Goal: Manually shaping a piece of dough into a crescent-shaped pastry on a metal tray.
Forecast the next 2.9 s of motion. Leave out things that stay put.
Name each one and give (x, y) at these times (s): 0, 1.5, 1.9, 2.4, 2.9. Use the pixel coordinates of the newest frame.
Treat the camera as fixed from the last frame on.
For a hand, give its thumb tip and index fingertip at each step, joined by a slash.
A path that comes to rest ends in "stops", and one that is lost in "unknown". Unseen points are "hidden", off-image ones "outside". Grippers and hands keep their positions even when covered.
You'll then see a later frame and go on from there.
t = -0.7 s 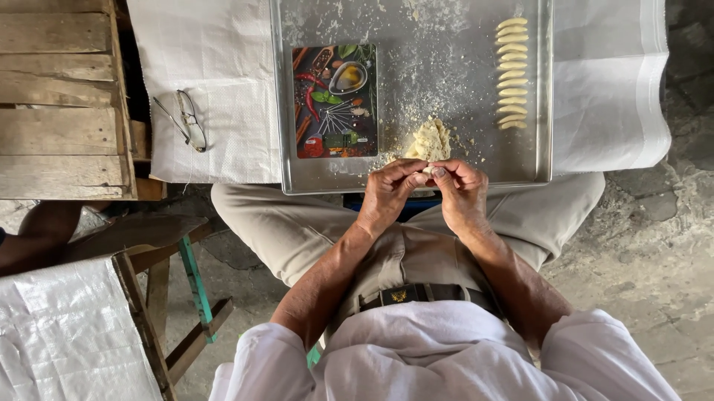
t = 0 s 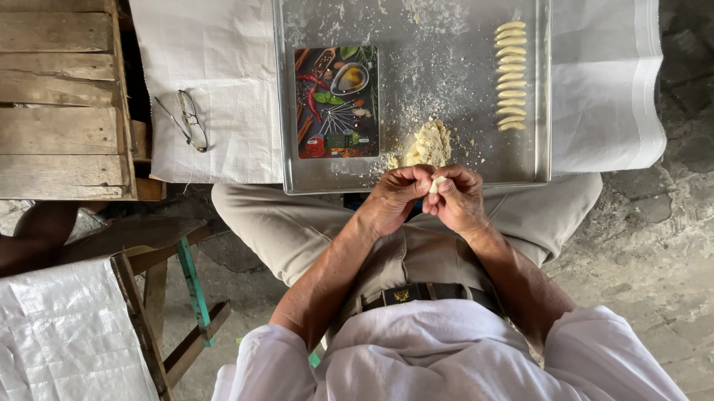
small piece of pale dough: (436, 184) (435, 168) (432, 176) (436, 177) (430, 181)
left hand: (434, 182)/(434, 188) (433, 168)/(436, 167) (431, 166)/(434, 170) (429, 170)/(440, 169) (426, 170)/(427, 161)
right hand: (443, 182)/(434, 180) (439, 165)/(437, 156) (431, 172)/(433, 168) (447, 170)/(437, 169) (430, 172)/(430, 159)

